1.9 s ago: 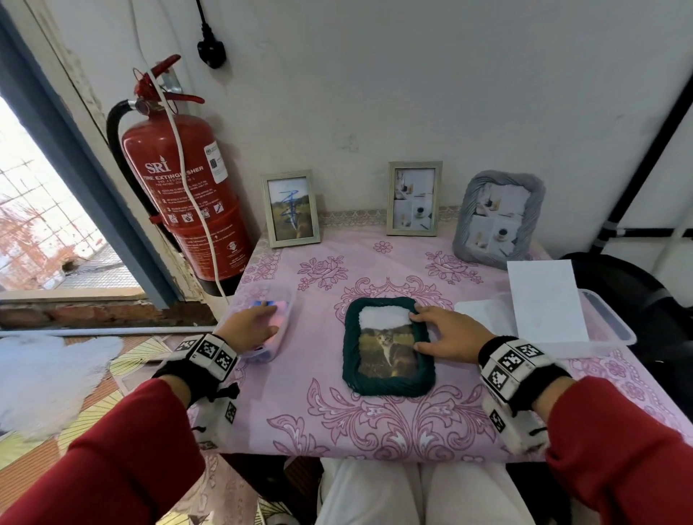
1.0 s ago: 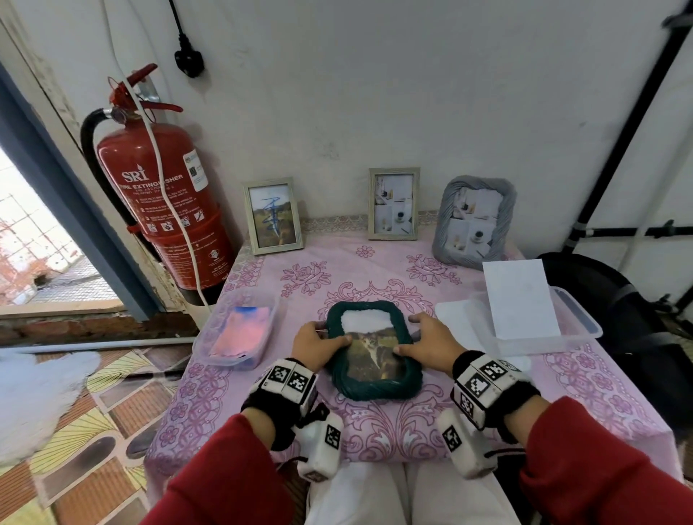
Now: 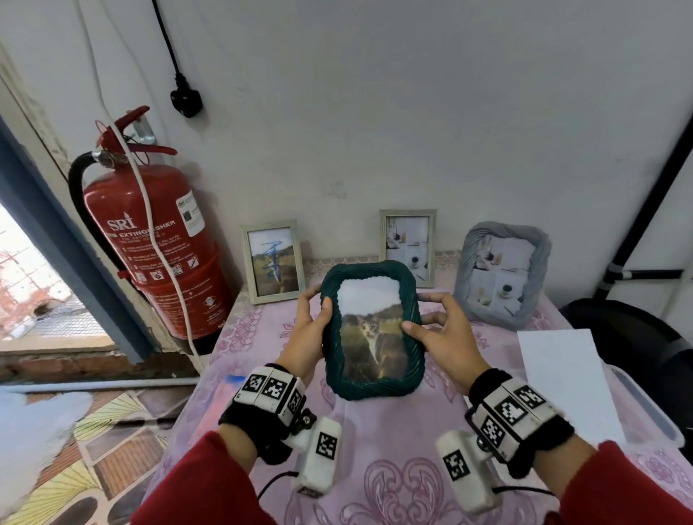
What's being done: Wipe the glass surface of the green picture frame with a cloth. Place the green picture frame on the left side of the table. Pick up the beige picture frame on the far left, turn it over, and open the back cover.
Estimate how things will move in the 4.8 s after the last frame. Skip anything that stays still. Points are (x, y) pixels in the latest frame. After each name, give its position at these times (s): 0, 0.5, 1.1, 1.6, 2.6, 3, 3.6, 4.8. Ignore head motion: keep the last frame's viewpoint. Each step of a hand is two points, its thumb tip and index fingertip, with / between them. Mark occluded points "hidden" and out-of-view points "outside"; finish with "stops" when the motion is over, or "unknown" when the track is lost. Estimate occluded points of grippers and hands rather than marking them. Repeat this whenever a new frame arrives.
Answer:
green woven picture frame: (372, 329) (346, 264) (341, 270) (337, 274) stops
beige picture frame: (273, 262) (273, 262) (273, 262) (273, 262) (273, 262) (269, 263) (237, 205) (360, 353)
landscape photo with white back: (273, 262) (273, 262) (273, 262) (273, 262) (273, 262) (269, 263) (237, 205) (360, 353)
left hand: (330, 296)/(330, 285) (315, 248)/(313, 239) (311, 257)/(307, 248) (309, 265)/(298, 250) (248, 239)/(238, 222) (239, 241)/(236, 237) (193, 174)/(186, 166) (300, 301)/(308, 296)
right hand: (403, 319)/(415, 296) (370, 265)/(379, 246) (366, 273)/(373, 255) (379, 271)/(380, 246) (290, 228)/(288, 215) (288, 221)/(280, 218) (278, 160)/(260, 147) (410, 330)/(403, 324)

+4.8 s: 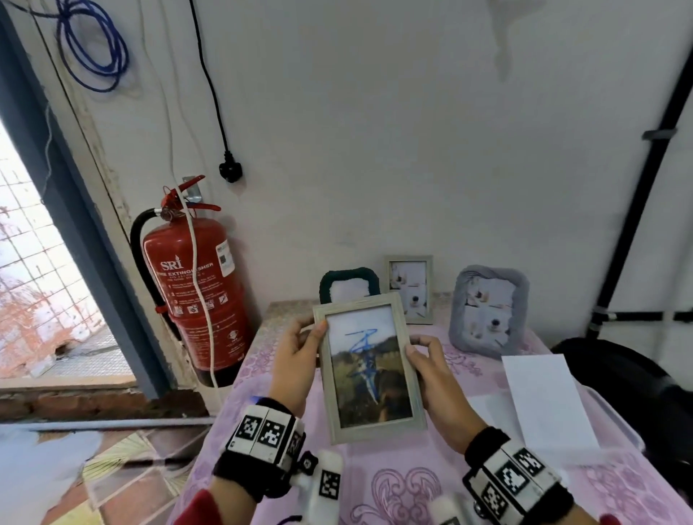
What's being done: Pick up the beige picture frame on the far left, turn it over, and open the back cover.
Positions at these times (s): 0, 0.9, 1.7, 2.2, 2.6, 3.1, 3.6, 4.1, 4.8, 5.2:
beige picture frame: (368, 367) (392, 364) (395, 390) (392, 434) (393, 441) stops
brown back cover with stand: hidden hidden (396, 390) (392, 432) (392, 439) stops
landscape photo with white back: (368, 367) (392, 357) hidden hidden hidden hidden hidden hidden hidden hidden
left hand: (322, 321)/(327, 318) (424, 387)/(414, 353) (365, 389)/(360, 370) (359, 430)/(360, 416) (362, 445)/(365, 434) (365, 449)/(345, 413) (371, 435)/(354, 379) (368, 432)/(360, 384) stops
right hand: (408, 345)/(402, 341) (434, 358)/(411, 354) (431, 395)/(424, 375) (420, 437)/(418, 423) (420, 442)/(420, 423) (423, 442)/(423, 418) (410, 433)/(406, 381) stops

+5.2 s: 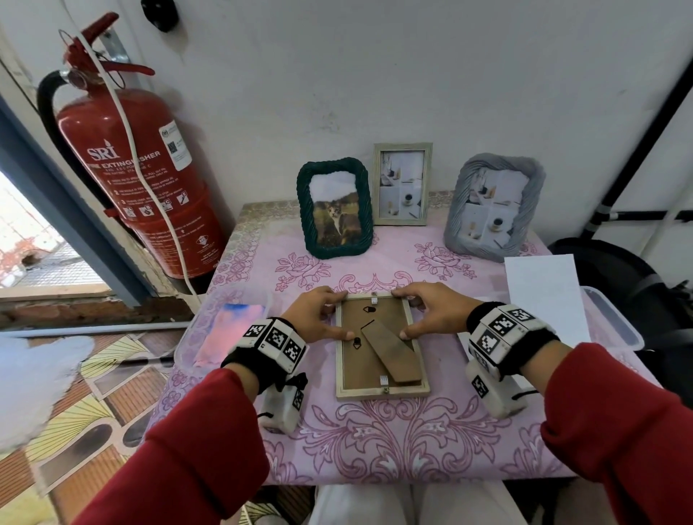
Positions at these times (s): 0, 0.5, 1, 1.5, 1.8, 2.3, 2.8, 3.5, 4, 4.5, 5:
left hand: (351, 332)/(345, 290) (352, 331)/(346, 291) (351, 330)/(346, 290) (350, 325)/(345, 289) (346, 322)/(346, 289) (344, 323)/(340, 289) (344, 325)/(334, 321) (341, 325)/(332, 321) (343, 322)/(332, 322) (341, 322)/(331, 320) (335, 330)/(329, 325)
right hand: (401, 334)/(396, 290) (401, 333)/(394, 291) (402, 330)/(394, 293) (405, 323)/(393, 292) (406, 323)/(394, 293) (410, 320)/(398, 289) (405, 328)/(413, 316) (406, 326)/(412, 316) (406, 326)/(410, 315) (410, 326)/(412, 316) (412, 326)/(410, 316)

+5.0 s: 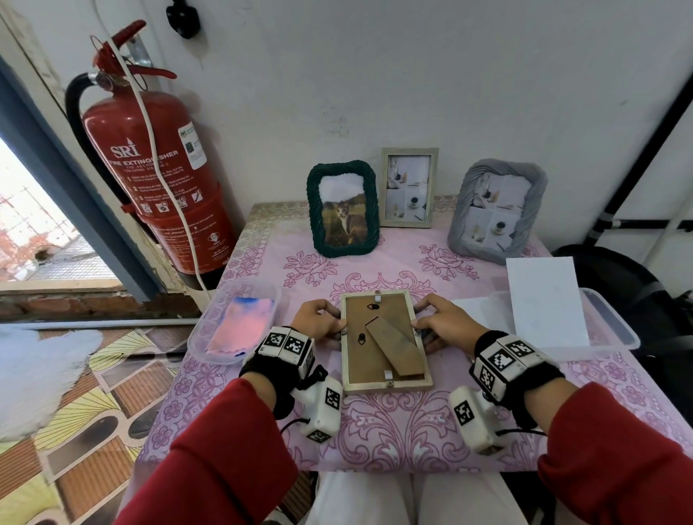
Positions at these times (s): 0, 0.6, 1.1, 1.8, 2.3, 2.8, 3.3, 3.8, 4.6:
brown back cover with stand: (384, 339) (384, 339) (385, 338) (385, 339) (385, 339) (385, 340) (385, 338) (383, 339) (363, 325)
left hand: (340, 325)/(336, 319) (324, 312)/(330, 306) (375, 395)/(387, 361) (378, 394)/(392, 365) (375, 396)/(385, 370) (375, 395)/(380, 380) (378, 394)/(380, 379) (358, 349)/(359, 329) (341, 345)/(327, 316)
right hand: (415, 322)/(414, 313) (422, 306)/(418, 299) (388, 300)/(387, 290) (367, 299)/(388, 285) (386, 300)/(387, 292) (387, 298)/(386, 290) (388, 297)/(387, 288) (381, 363)/(394, 332) (416, 330)/(420, 306)

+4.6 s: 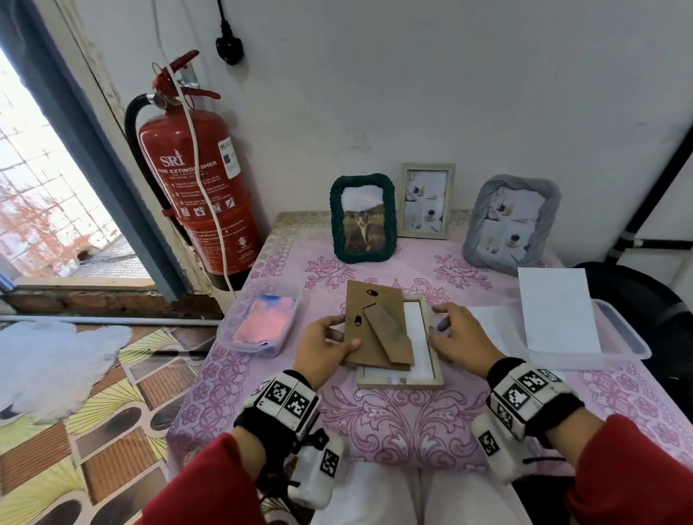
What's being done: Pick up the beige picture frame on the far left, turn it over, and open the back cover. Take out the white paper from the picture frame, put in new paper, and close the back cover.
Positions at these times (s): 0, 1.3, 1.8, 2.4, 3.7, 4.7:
brown back cover with stand: (377, 325) (329, 340) (323, 331) stops
landscape photo with white back: (417, 344) (417, 344) (417, 344) (403, 327) (404, 323) (484, 324)
left hand: (356, 341)/(344, 315) (319, 354)/(315, 355) (385, 365)/(380, 302) (389, 374)/(386, 308) (386, 323)/(378, 301) (438, 315)/(435, 311)
right hand: (427, 332)/(432, 310) (426, 340)/(427, 316) (425, 340)/(426, 317) (425, 339)/(425, 317) (425, 338)/(422, 311) (566, 355)/(558, 355)

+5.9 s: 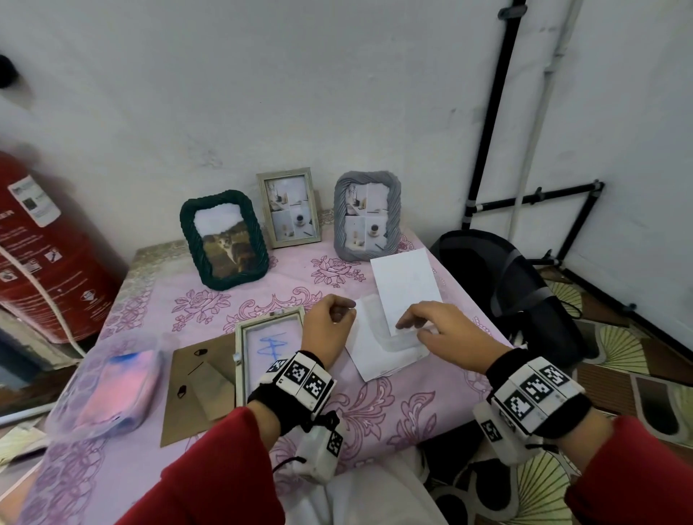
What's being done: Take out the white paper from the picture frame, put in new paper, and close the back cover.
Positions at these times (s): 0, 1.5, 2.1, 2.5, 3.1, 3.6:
white paper sheet: (407, 289) (342, 251) (274, 325) (272, 345) (277, 355) (279, 359)
left hand: (350, 311)/(351, 305) (309, 263)/(305, 249) (242, 328)/(240, 303) (240, 350)/(235, 326) (252, 366)/(241, 338) (248, 364)/(232, 335)
right hand: (422, 332)/(399, 331) (377, 265)/(374, 231) (298, 328)/(300, 264) (293, 344)/(289, 283) (295, 352)/(294, 300) (298, 352)/(301, 315)

